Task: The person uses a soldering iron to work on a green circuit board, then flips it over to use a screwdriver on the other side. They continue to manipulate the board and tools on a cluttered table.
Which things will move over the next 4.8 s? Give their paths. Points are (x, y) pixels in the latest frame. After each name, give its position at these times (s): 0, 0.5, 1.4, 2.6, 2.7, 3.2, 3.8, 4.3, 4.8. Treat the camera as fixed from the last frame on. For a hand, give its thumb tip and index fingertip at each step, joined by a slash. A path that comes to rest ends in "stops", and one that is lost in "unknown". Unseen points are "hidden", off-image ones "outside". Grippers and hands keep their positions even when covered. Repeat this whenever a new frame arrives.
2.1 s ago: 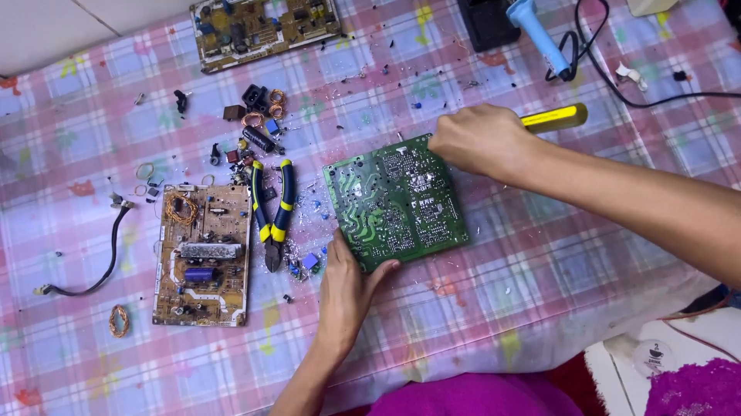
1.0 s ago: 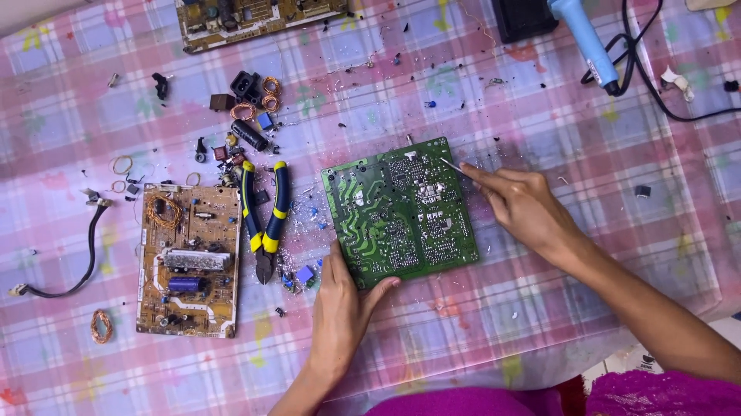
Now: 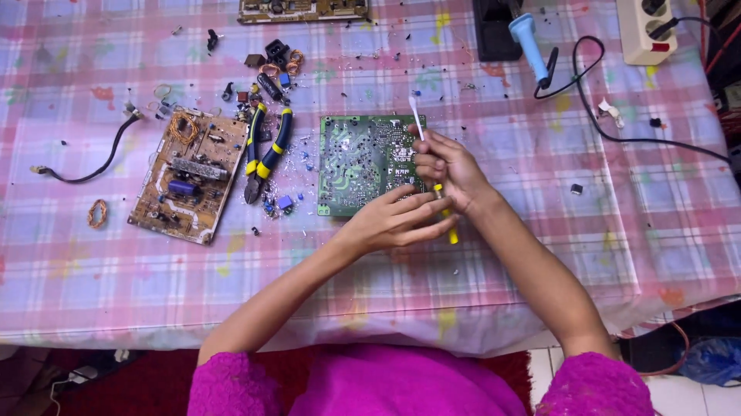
yellow-handled screwdriver: (433, 171) (371, 179) (353, 155) (366, 164) (367, 165) (372, 168) (374, 165) stops
blue soldering iron: (523, 29) (523, 29) (523, 109) (485, 129) (490, 122) (494, 120) (490, 120) (470, 151) (461, 157)
left hand: (441, 222)/(449, 221) (385, 204)/(383, 181) (352, 163)/(333, 153) (372, 177)/(353, 173) (375, 180)/(356, 176) (383, 184)/(364, 184) (383, 182)/(363, 184) (396, 186)/(378, 185) (394, 185)/(378, 182)
right hand: (425, 135)/(417, 133) (491, 74)/(506, 70) (546, 91)/(542, 107) (496, 120)/(500, 123) (504, 110)/(506, 118) (513, 107)/(514, 117) (505, 109)/(506, 113) (473, 158)/(479, 152) (462, 166)/(469, 162)

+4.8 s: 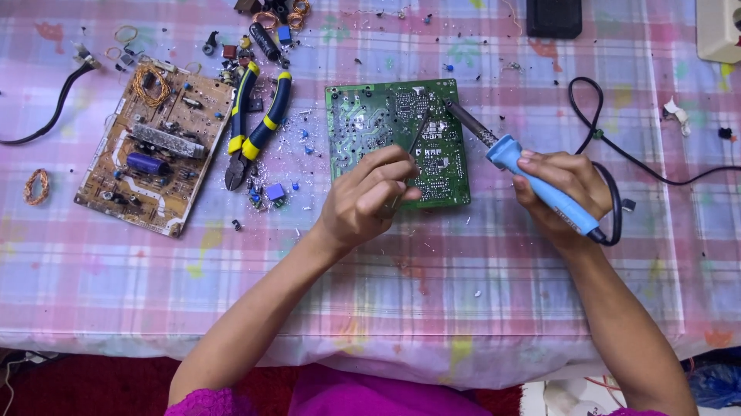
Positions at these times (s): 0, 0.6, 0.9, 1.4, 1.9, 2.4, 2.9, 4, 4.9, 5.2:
blue soldering iron: (513, 158) (509, 157) (504, 160) (509, 160) (508, 155) (528, 149) (549, 129) (570, 68) (584, 73) (572, 73)
left hand: (427, 192)/(407, 186) (426, 193)/(399, 195) (427, 191)/(402, 193) (426, 192)/(399, 196) (427, 189)/(402, 195) (429, 194)/(401, 196) (425, 195)/(400, 194) (412, 181)/(386, 178) (417, 187)/(391, 184) (415, 187)/(389, 184)
right hand: (513, 171)/(522, 165) (514, 170)/(522, 157) (506, 172)/(511, 166) (517, 172)/(520, 163) (514, 166)/(520, 156) (537, 159)/(543, 146) (577, 125)/(573, 125) (588, 54)/(589, 52) (609, 58)/(613, 58) (595, 60)/(601, 61)

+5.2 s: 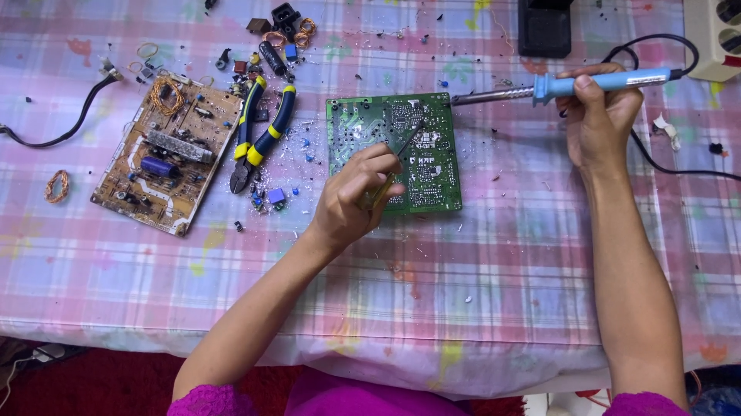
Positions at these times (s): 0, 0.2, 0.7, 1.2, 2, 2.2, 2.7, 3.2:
blue soldering iron: (556, 88) (563, 89) (560, 93) (559, 90) (559, 90) (558, 89) (559, 90) (548, 61)
right hand: (576, 76)/(582, 77) (587, 74)/(589, 78) (582, 77)/(582, 80) (584, 74)/(583, 79) (582, 74)/(581, 80) (581, 74)/(581, 79) (582, 75)/(585, 80) (567, 35)/(570, 41)

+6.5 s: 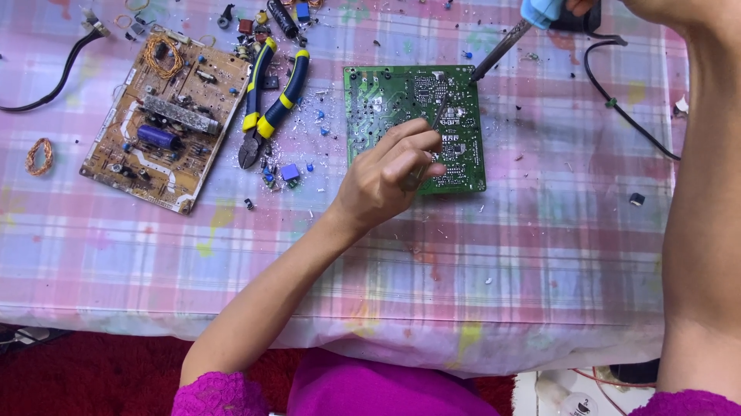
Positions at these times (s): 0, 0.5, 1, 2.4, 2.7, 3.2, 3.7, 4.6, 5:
blue soldering iron: hidden hidden (577, 23) (590, 88) (591, 88) (594, 87) (586, 88) (567, 132) (527, 157)
left hand: (451, 167)/(429, 158) (453, 167)/(432, 158) (450, 176)/(425, 170) (451, 174)/(423, 176) stops

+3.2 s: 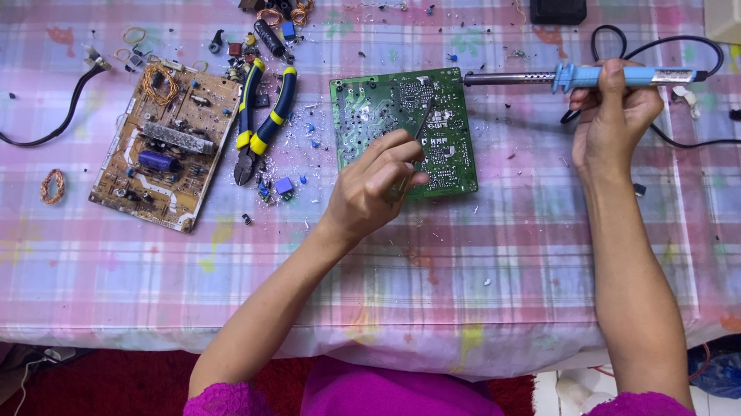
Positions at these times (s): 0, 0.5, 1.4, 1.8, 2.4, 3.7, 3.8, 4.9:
blue soldering iron: (575, 77) (567, 79) (548, 125) (509, 152) (525, 145) (522, 143) (533, 136) (542, 133)
right hand: (611, 59)/(610, 70) (603, 63)/(599, 71) (568, 127)/(575, 125) (513, 167)/(523, 161) (532, 160)/(539, 146) (528, 158)/(534, 148) (545, 144)/(547, 138) (559, 137)/(560, 134)

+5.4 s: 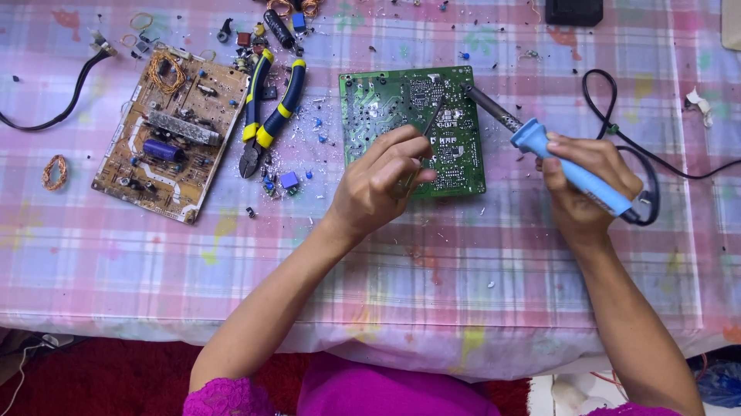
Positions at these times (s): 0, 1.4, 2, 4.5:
green circuit board: (412, 134) (412, 134) (412, 134) (423, 60)
yellow-handled screwdriver: (421, 143) (427, 147) (380, 146) (333, 6)
blue soldering iron: (540, 143) (592, 119) outside (719, 28)
left hand: (435, 172)/(408, 173) (440, 175)/(415, 178) (433, 182)/(438, 191) (440, 32)/(442, 18)
right hand: (547, 158)/(553, 146) (621, 119)/(614, 114) outside (477, 34)/(462, 22)

